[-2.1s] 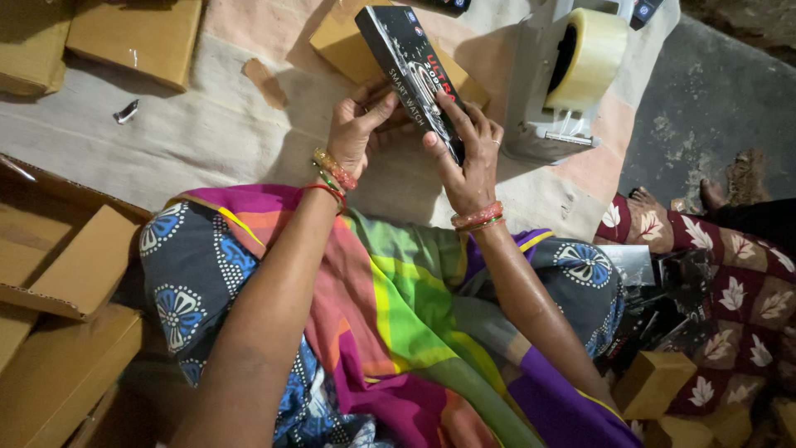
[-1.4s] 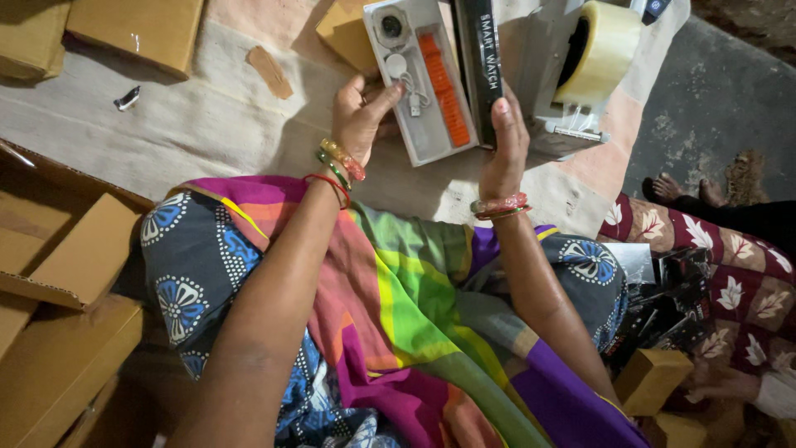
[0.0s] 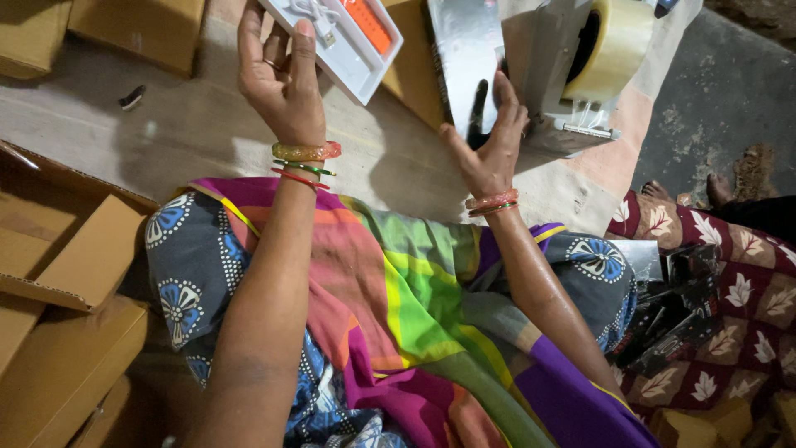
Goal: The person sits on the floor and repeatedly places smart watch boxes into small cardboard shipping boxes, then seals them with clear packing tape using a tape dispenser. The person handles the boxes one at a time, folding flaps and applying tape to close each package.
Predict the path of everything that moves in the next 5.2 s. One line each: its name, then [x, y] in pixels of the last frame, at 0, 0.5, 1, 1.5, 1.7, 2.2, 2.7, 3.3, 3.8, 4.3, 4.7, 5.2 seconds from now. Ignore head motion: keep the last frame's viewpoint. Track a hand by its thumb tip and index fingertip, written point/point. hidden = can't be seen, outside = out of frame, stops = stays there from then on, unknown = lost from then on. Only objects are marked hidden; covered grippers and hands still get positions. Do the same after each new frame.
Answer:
black smart watch box lid: [468, 60] [454, 64] [426, 66] [414, 69] [409, 66] [523, 45] [575, 64] [539, 103] [565, 78] [620, 71] [453, 84] [379, 65]
white watch tray with orange strap: [338, 31] [402, 69] [389, 72] hidden hidden hidden hidden hidden hidden hidden hidden hidden
small brown cardboard shipping box: [410, 68] [410, 68] [410, 68] [410, 68] [410, 68] [401, 53] [415, 59] [316, 73] [355, 122] [379, 134] [373, 136] [356, 115]
left hand: [303, 30]/outside [395, 69]/[385, 46] [387, 72]/[392, 66] [397, 74]/[392, 63] [382, 72]/[371, 51] [425, 154]/[459, 72] [490, 131]/[524, 52] [247, 42]/[242, 22] [363, 98]/[325, 25] [362, 101]/[404, 30] [359, 98]/[403, 33] [322, 48]/[352, 8]
right hand: [443, 128]/[504, 71] [451, 124]/[490, 74] [423, 145]/[452, 83] [415, 165]/[437, 90] [442, 127]/[488, 71] [548, 109]/[570, 74] [601, 142]/[622, 118] [623, 190]/[671, 141] [654, 167]/[773, 96] [748, 136]/outside [519, 101]/[514, 41] [474, 52]/[479, 17]

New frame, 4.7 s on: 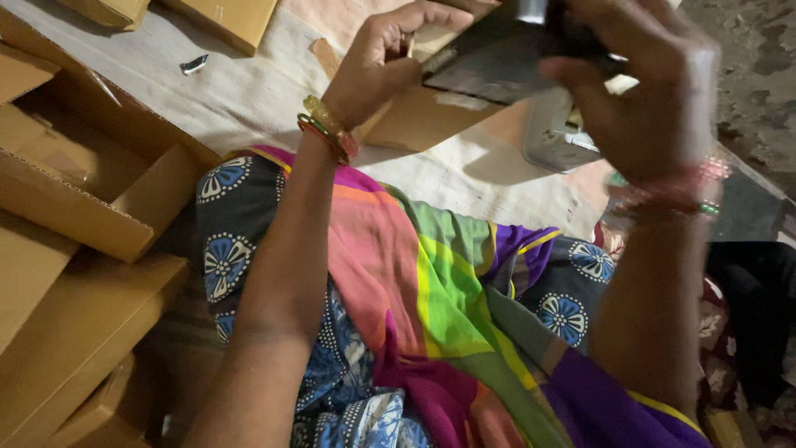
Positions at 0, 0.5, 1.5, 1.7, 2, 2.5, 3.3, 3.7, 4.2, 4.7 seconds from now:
black smart watch box lid: [510, 52] [437, 48] hidden hidden hidden hidden hidden hidden hidden hidden
small brown cardboard shipping box: [420, 106] [410, 85] [416, 88] [419, 85] [417, 91] [417, 91] [428, 113] [434, 124] [443, 94] [442, 88]
strip of clear packing tape: hidden hidden hidden hidden hidden hidden hidden hidden [584, 131] [585, 154]
left hand: [415, 73]/[460, 27] [397, 25]/[425, 1] [403, 43]/[424, 25] [405, 41]/[413, 11] [405, 48]/[423, 28] [393, 50]/[419, 44] [431, 78]/[398, 92] [428, 84]/[408, 80] [437, 71]/[413, 77] [430, 62]/[408, 69]
right hand: [558, 68]/[569, 13] [506, 53]/[514, 27] [467, 51]/[477, 20] [465, 51]/[475, 23] [464, 50]/[476, 31] [457, 84]/[471, 72] [430, 118]/[452, 101] [540, 134]/[560, 122] [587, 129]/[587, 143] [604, 158]/[596, 164]

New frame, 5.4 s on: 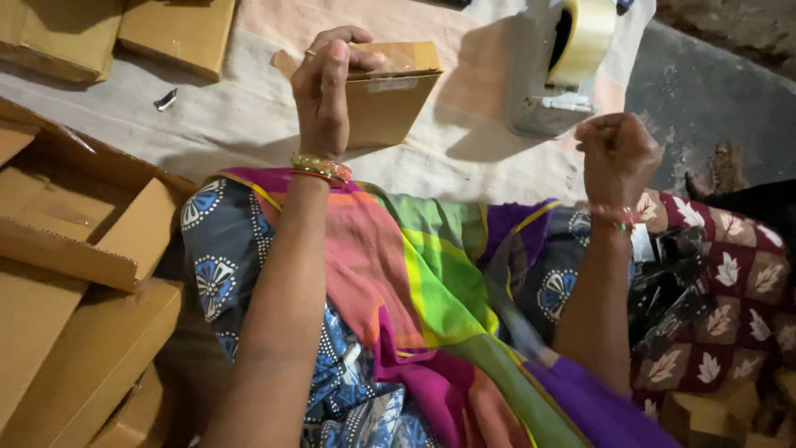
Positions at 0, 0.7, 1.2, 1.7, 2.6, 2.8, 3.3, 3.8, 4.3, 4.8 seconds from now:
small brown cardboard shipping box: [383, 93] [382, 96] [382, 95] [387, 86] [365, 118] [354, 121] [358, 120] [395, 105] [415, 145] [405, 140]
strip of clear packing tape: [570, 117] [385, 80] [390, 75] [387, 70] hidden hidden hidden hidden hidden hidden
left hand: [335, 48]/[370, 65] [406, 104]/[378, 75] [388, 68]/[373, 55] [359, 46]/[356, 29] [327, 63]/[333, 31] [320, 76]/[331, 41] [319, 78]/[331, 48] [322, 77]/[323, 69] [372, 85]/[352, 117] [379, 92]/[353, 112]
right hand: [583, 125]/[590, 126] [395, 78]/[411, 78] [405, 88]/outside [376, 123]/[364, 110] unknown

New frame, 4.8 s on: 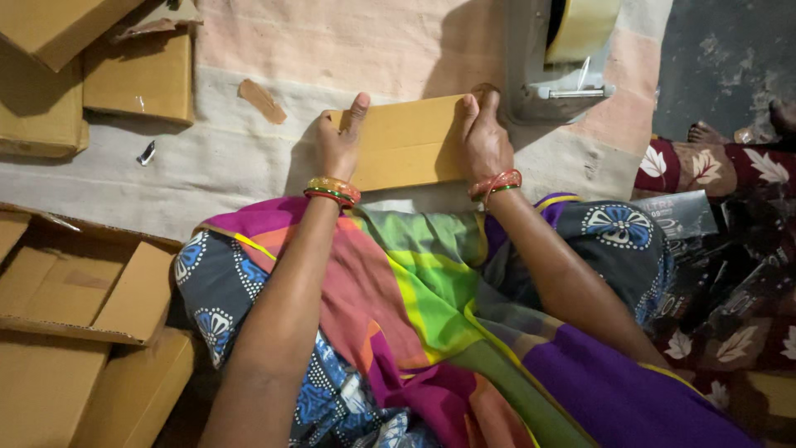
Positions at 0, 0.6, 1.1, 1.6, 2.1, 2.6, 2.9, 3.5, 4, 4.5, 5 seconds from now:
small brown cardboard shipping box: [405, 142] [398, 120] [391, 117] [388, 120] [403, 117] [389, 125] [391, 107] [388, 149] [377, 151] [391, 150] [390, 158]
left hand: [365, 101]/[352, 122] [251, 91]/[306, 87] [308, 107]/[304, 88] [314, 109]/[305, 91] [305, 94]/[320, 85] [303, 93]/[311, 91] [257, 87]/[278, 91] [322, 111]/[320, 107] [318, 112]/[319, 126] [324, 118]/[324, 102] [317, 113]/[314, 107]
right hand: [470, 99]/[482, 93] [564, 91]/[498, 127] [468, 92]/[464, 73] [430, 116]/[463, 79] [349, 183]/[344, 128] [412, 116]/[460, 70] [487, 66]/[478, 55] [366, 169]/[380, 112] [395, 148]/[415, 91] [447, 116]/[443, 72] [444, 137]/[468, 114]

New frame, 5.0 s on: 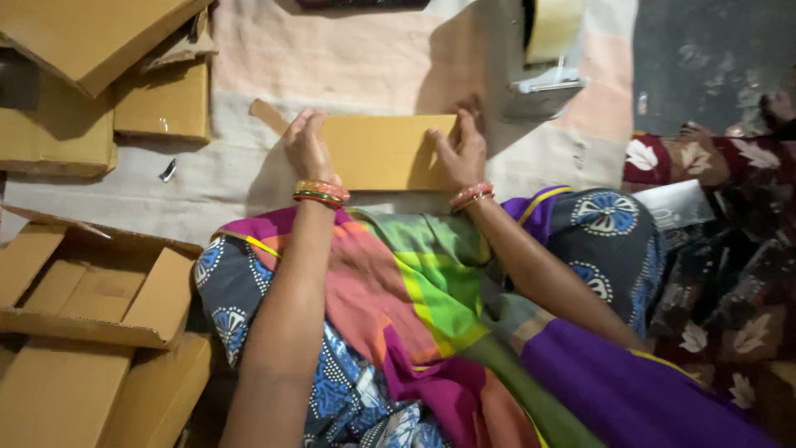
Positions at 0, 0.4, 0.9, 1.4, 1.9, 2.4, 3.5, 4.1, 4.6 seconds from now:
small brown cardboard shipping box: [388, 152] [436, 181] outside hidden hidden hidden hidden hidden hidden
black smart watch box lid: [363, 4] [363, 4] [363, 4] [363, 4] [363, 4] hidden [407, 53] [395, 62] [387, 68]
left hand: [317, 113]/[314, 109] [316, 124]/[331, 121] [308, 137]/[320, 127] [220, 100]/[242, 106] [197, 80]/[220, 77] [216, 80]/[232, 73] [389, 71]/[371, 37] [370, 72]/[364, 46] [366, 78]/[364, 49]
right hand: [437, 127]/[459, 105] [491, 164]/[510, 121] outside outside [423, 59]/outside unknown

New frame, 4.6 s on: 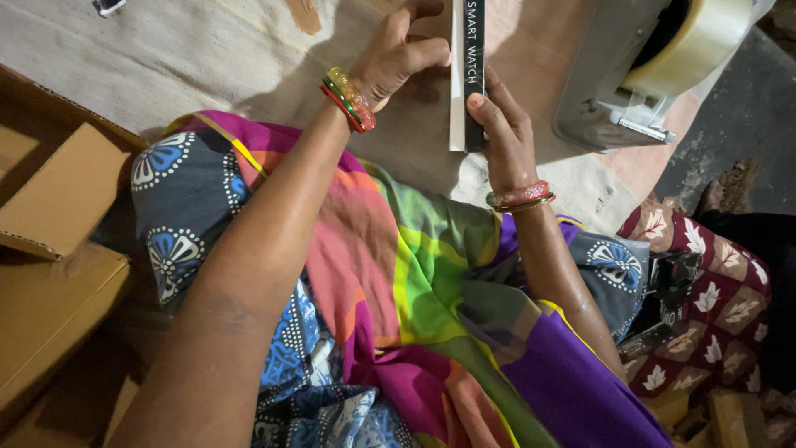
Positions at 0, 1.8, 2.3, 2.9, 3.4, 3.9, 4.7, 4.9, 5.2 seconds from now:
black smart watch box lid: [474, 56] [495, 57] [446, 66] [448, 71] [445, 69] [444, 68] [493, 64] [488, 59] [463, 51]
white watch tray with black strap: [456, 62] hidden outside outside outside outside outside [407, 39] [411, 64]
right hand: [476, 100]/[474, 62] [490, 101]/[527, 53] [442, 149]/[477, 68] [438, 153]/[477, 70] [436, 152]/[477, 69] [435, 153]/[476, 71] [473, 115]/[522, 62] [477, 107]/[508, 60] [447, 121]/[492, 64]

